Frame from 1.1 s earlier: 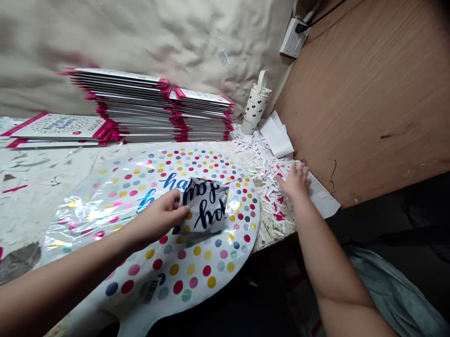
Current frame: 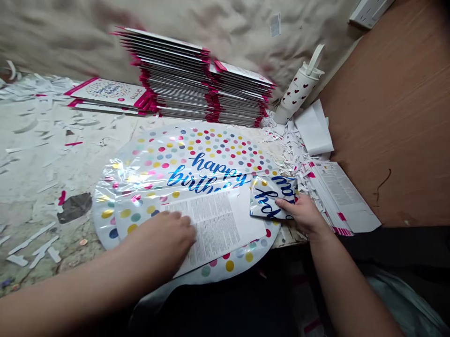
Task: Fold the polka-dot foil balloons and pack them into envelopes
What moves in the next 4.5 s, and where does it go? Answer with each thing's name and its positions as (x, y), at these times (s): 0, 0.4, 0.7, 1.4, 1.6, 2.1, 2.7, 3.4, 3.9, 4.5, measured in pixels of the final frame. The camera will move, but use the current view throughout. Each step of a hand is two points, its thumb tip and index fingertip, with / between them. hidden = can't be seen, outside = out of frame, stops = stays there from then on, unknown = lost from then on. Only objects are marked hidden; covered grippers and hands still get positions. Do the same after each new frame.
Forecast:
polka-dot foil balloon: (273, 198) (271, 208) (261, 211) hidden hidden hidden hidden hidden hidden hidden
white and pink envelope: (264, 227) (206, 242) (201, 246) (220, 226) (231, 207) (201, 243) (203, 254) (177, 214) (183, 198) (170, 191)
right hand: (277, 199)/(277, 193) (273, 212)/(274, 203) (259, 218)/(255, 209) (253, 195)/(255, 170) (255, 190)/(252, 169) (216, 211)/(207, 213) (216, 216)/(214, 223) (219, 217)/(202, 200) (218, 229)/(217, 232) (202, 219)/(191, 207)

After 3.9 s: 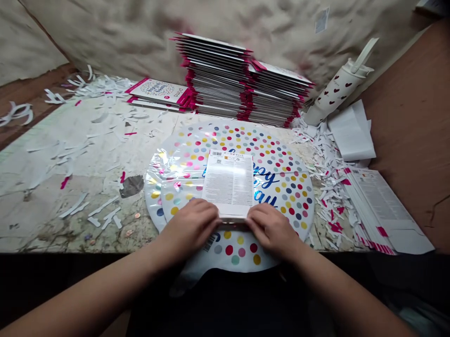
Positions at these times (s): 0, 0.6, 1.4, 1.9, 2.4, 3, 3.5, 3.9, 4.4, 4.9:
white and pink envelope: (229, 185) (228, 179) (233, 188) (213, 171) (159, 88) stops
polka-dot foil balloon: (257, 185) (257, 185) (257, 185) (257, 185) (257, 185) (240, 178) (248, 180) (250, 181) (241, 185) (244, 154)
left hand: (219, 223)/(219, 221) (219, 209)/(217, 225) (210, 190)/(209, 195) (159, 181)/(166, 158) (162, 95)/(167, 86) (229, 258)/(229, 264) (181, 226)/(199, 213) (204, 242)/(228, 207) (189, 219)/(205, 216) (185, 151)/(181, 156)
right hand: (249, 221)/(247, 224) (238, 209)/(227, 196) (243, 233)/(242, 231) (259, 156)/(264, 130) (281, 219)/(275, 202) (281, 246)/(261, 238) (284, 227)/(265, 217) (292, 227)/(269, 212) (302, 237)/(281, 214) (302, 163)/(299, 169)

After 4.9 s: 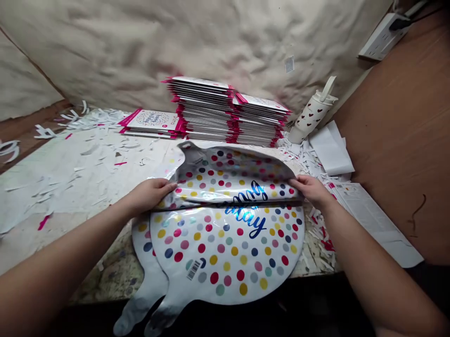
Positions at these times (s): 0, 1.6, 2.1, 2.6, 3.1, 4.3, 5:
polka-dot foil balloon: (232, 183) (215, 176) (206, 173) (228, 228) (220, 228) (214, 217) (225, 229)
left hand: (176, 181)/(172, 184) (211, 240)/(214, 235) (176, 217)/(181, 211) (153, 171)/(162, 180) (200, 181)/(195, 171) (182, 203)/(187, 188) (227, 229)/(236, 211)
right hand: (289, 183)/(288, 188) (187, 211)/(171, 192) (195, 192)/(193, 193) (248, 257)/(235, 249) (253, 251)/(237, 246) (261, 227)/(264, 239) (267, 237)/(259, 240)

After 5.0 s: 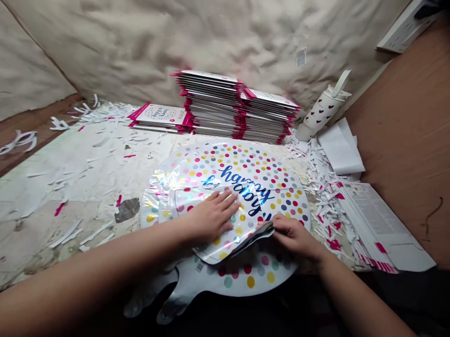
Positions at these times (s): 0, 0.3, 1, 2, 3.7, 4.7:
polka-dot foil balloon: (229, 223) (228, 214) (219, 206) (248, 221) (245, 273) (284, 222)
white and pink envelope: hidden hidden hidden hidden (237, 223) (228, 257)
left hand: (231, 222)/(241, 205) (229, 229)/(235, 202) (233, 253)/(229, 221) (221, 235)/(229, 235) (223, 277)/(238, 258) (257, 226)/(256, 224)
right hand: (272, 232)/(264, 235) (263, 198)/(267, 211) (249, 217)/(237, 201) (261, 233)/(254, 232) (251, 249)/(231, 238) (281, 228)/(278, 218)

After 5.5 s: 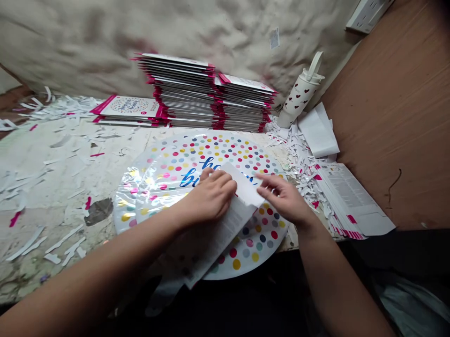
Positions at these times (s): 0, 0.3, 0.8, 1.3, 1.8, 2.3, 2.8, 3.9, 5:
white and pink envelope: (221, 223) (234, 204) (224, 228) (230, 232) (215, 201) (218, 150) (202, 123) (203, 195) (199, 197)
left hand: (231, 195)/(232, 197) (222, 184)/(195, 136) (214, 217)/(206, 239) (219, 222)/(213, 252) (214, 213)/(212, 235) (195, 189)/(195, 173) (144, 181)/(128, 156) (201, 224)/(194, 221) (183, 226)/(187, 223)
right hand: (252, 197)/(249, 185) (255, 193)/(253, 172) (227, 208)/(216, 206) (233, 200)/(223, 193) (240, 214)/(240, 175) (239, 177)/(219, 157) (230, 144)/(218, 132) (224, 218)/(225, 218) (225, 225)/(208, 215)

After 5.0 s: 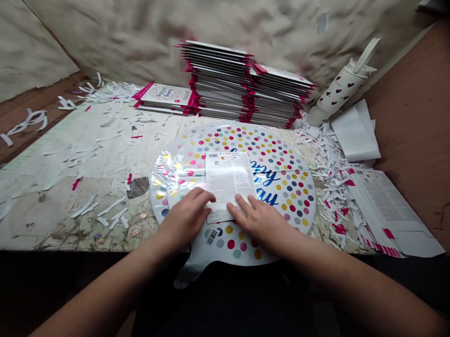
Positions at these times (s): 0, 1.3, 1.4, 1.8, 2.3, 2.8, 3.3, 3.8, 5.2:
white and pink envelope: (230, 185) (245, 177) (276, 208) (156, 112) (157, 89) (162, 90) stops
polka-dot foil balloon: (259, 184) (259, 184) (259, 184) (259, 184) (259, 184) (242, 180) (240, 182) (241, 181) (234, 182)
left hand: (211, 211)/(215, 208) (213, 209)/(224, 179) (224, 215)/(252, 192) (103, 137)/(114, 116) (171, 95)/(171, 80) (228, 261)/(238, 257) (244, 239)/(232, 233) unknown
right hand: (248, 216)/(232, 205) (289, 214)/(294, 184) (286, 210)/(285, 183) (280, 168)/(283, 148) (268, 248)/(255, 228) (277, 241)/(259, 233) (255, 251)/(248, 232) (254, 221)/(254, 229) (272, 200)/(260, 184)

